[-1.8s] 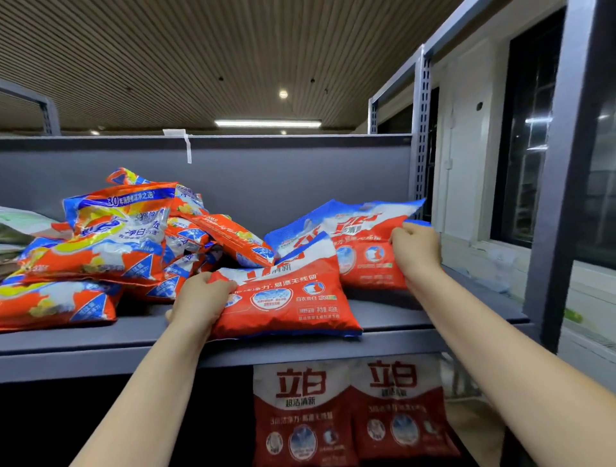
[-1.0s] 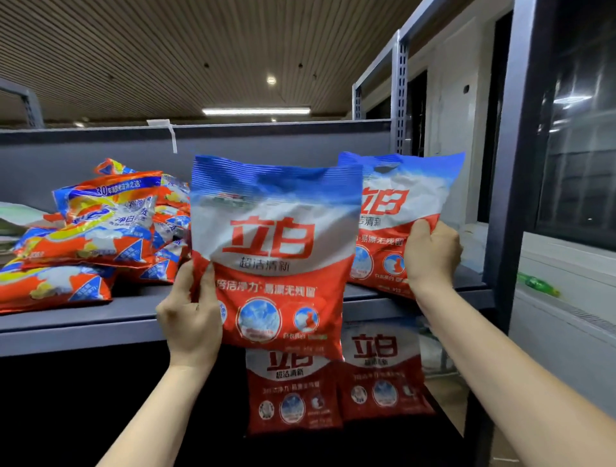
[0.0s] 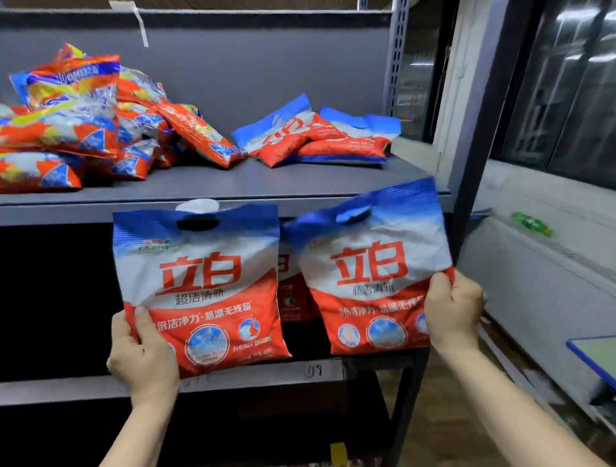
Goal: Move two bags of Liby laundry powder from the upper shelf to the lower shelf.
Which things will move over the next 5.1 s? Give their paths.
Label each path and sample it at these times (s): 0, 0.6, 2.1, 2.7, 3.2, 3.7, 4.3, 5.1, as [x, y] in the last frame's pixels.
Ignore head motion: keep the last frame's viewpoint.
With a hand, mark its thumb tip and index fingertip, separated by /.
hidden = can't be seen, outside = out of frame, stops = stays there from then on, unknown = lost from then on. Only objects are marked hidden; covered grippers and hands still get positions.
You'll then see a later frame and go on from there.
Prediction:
red, white and blue Liby bag: [202, 287] [243, 294] [265, 283] stops
red, white and blue Liby bag: [375, 270] [356, 277] [352, 277] [354, 286] stops
red, white and blue Liby bag: [279, 133] [279, 133] [279, 133] [279, 133] [279, 133] [287, 134] [291, 131] [276, 109]
red, white and blue Liby bag: [351, 138] [351, 138] [351, 138] [351, 138] [351, 138] [350, 140] [362, 148] [382, 100]
left hand: [135, 308]/[144, 311] [197, 295]/[200, 296] [302, 313]/[294, 284] [323, 242]/[318, 239] [286, 114]/[285, 118] [277, 131]/[276, 132] [276, 135]/[265, 134] [220, 97]/[228, 106]
right hand: [440, 277]/[444, 298] [397, 280]/[385, 289] [344, 315]/[349, 283] [352, 255]/[346, 259] [354, 126]/[352, 140] [358, 133]/[373, 137] [359, 145]/[362, 140] [414, 97]/[395, 110]

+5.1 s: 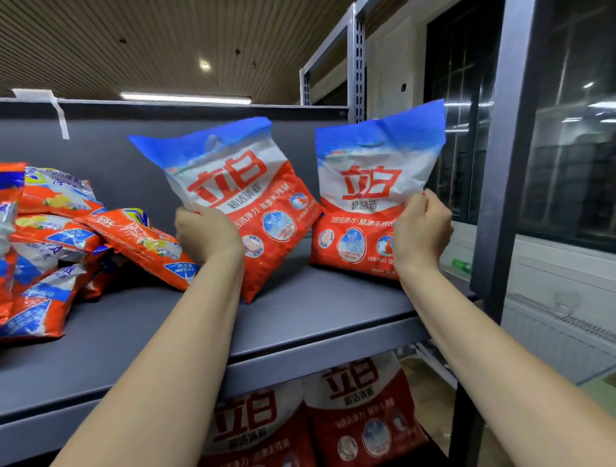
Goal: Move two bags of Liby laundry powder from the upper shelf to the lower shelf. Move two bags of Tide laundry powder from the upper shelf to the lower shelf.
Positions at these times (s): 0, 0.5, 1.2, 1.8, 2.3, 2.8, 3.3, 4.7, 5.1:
red, white and blue Liby bag: [241, 202] [202, 182] [206, 390] outside outside outside [254, 464] [260, 453] [260, 453]
red, white and blue Liby bag: [375, 197] [439, 191] [484, 265] [378, 413] [371, 411] [371, 418] [366, 410] [364, 422] [364, 422]
left hand: [182, 205]/[189, 211] [126, 195]/[144, 196] [105, 439]/[143, 442] outside [196, 462]/[185, 460] outside outside/[281, 460] outside [57, 397]/[59, 388]
right hand: [421, 200]/[405, 214] [520, 217]/[509, 227] outside [449, 395]/[446, 417] [426, 396]/[412, 399] [387, 450]/[392, 392] outside/[339, 405] outside/[319, 458] [212, 394]/[203, 375]

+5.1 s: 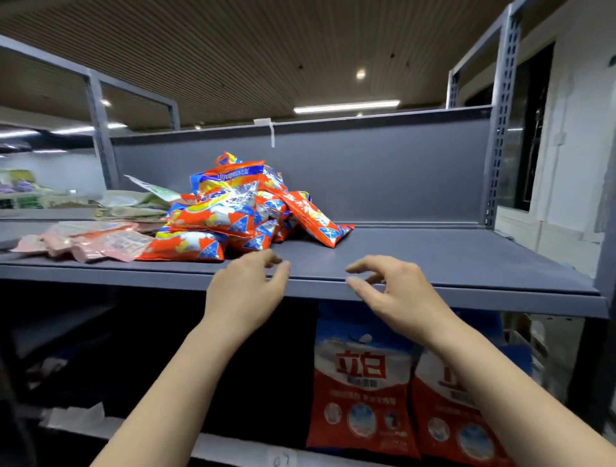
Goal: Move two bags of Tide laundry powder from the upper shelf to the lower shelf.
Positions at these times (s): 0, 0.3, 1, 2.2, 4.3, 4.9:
orange Tide bag: [313, 219] [313, 219] [312, 219] [301, 225] [276, 322] [282, 323]
left hand: [287, 260]/[284, 261] [214, 214]/[209, 209] [218, 197]/[199, 208] [202, 196]/[203, 195] unknown
right hand: [347, 278]/[343, 273] [309, 230]/[313, 230] [318, 215]/[339, 224] [315, 218]/[304, 213] [287, 321]/[293, 315] unknown

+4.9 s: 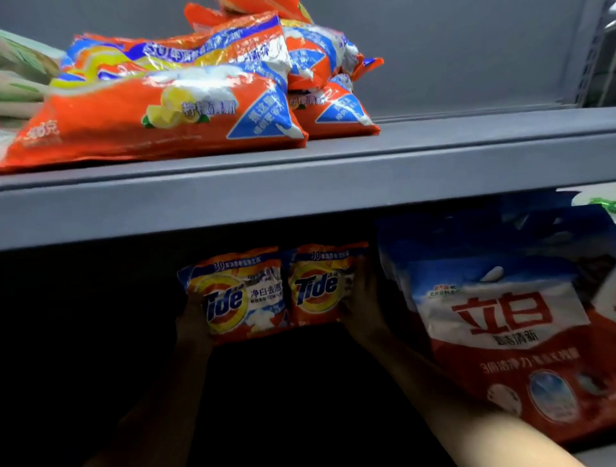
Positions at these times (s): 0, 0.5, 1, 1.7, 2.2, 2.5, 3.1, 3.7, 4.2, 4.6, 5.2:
orange Tide bag: hidden [240, 294] [242, 295] [225, 299] stops
orange Tide bag: [168, 96] [168, 96] [168, 96] [168, 96] [168, 96] [187, 117] [84, 26] [48, 21] [73, 38] [82, 43] [129, 19]
orange Tide bag: [265, 8] [265, 8] [265, 8] [265, 8] [265, 8] [265, 8] outside outside [321, 41] [357, 106] [404, 110]

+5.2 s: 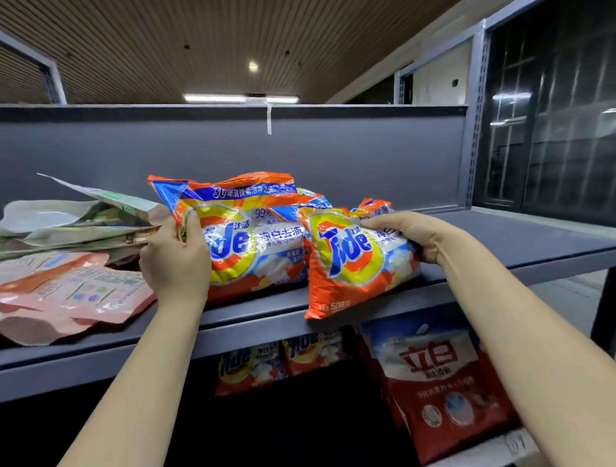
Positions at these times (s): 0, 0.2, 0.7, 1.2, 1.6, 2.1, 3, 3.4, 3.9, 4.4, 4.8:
orange Tide bag: [236, 236] [233, 235] [218, 271] outside [221, 451] [227, 416] [249, 368] [250, 368] [261, 372] stops
orange Tide bag: [358, 258] [357, 251] [387, 265] [395, 413] [349, 388] [314, 352] [318, 351] [317, 348] [328, 355] stops
left hand: [187, 209]/[192, 233] [185, 215]/[189, 233] [131, 271]/[140, 265] outside [167, 446]/[167, 442] [192, 404]/[210, 405] [271, 384]/[249, 372] [279, 389]/[275, 359] [304, 403]/[289, 390] [339, 379]/[339, 385] [266, 257]/[268, 262]
right hand: [361, 231]/[356, 236] [372, 222]/[368, 222] [418, 231]/[418, 229] [413, 370]/[413, 375] [368, 358]/[363, 358] [334, 329]/[333, 328] [320, 381]/[327, 357] [328, 382]/[322, 356] [344, 397]/[335, 379] [380, 374]/[369, 376] [360, 253]/[361, 265]

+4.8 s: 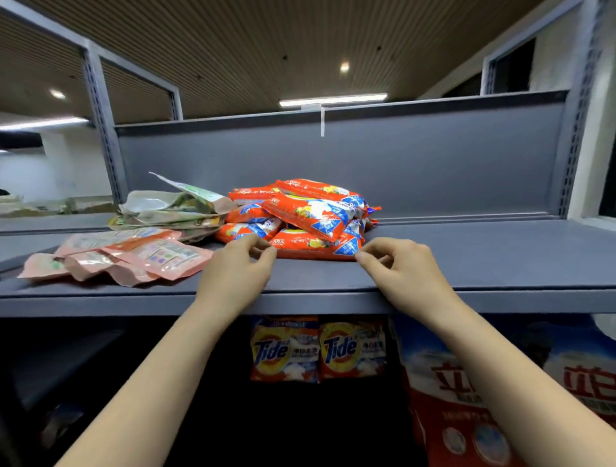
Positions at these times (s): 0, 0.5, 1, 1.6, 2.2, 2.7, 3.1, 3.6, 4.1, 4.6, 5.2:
orange Tide bag: [308, 216] [313, 218] [323, 224] [321, 231] [321, 236] [317, 241] [307, 258] [290, 248] [260, 335] [262, 411] [246, 395]
orange Tide bag: [320, 192] [320, 192] [320, 192] [320, 192] [349, 180] [365, 195] [381, 190] [427, 227] [436, 290] [422, 411] [350, 382]
left hand: [272, 246]/[274, 251] [286, 198]/[278, 192] [290, 196]/[275, 215] [278, 210]/[276, 215] [280, 206]/[284, 220] [296, 218]/[296, 222] [278, 230]/[279, 238] [237, 215]/[237, 227] [189, 315]/[199, 316] [211, 380]/[218, 395] [206, 372]/[204, 374]
right hand: [357, 253]/[357, 264] [358, 204]/[365, 197] [356, 190]/[357, 213] [363, 190]/[367, 203] [382, 179]/[376, 170] [380, 192]/[384, 194] [419, 189]/[418, 192] [481, 223]/[487, 239] [506, 291]/[493, 296] [474, 400]/[460, 399] [388, 375]/[378, 374]

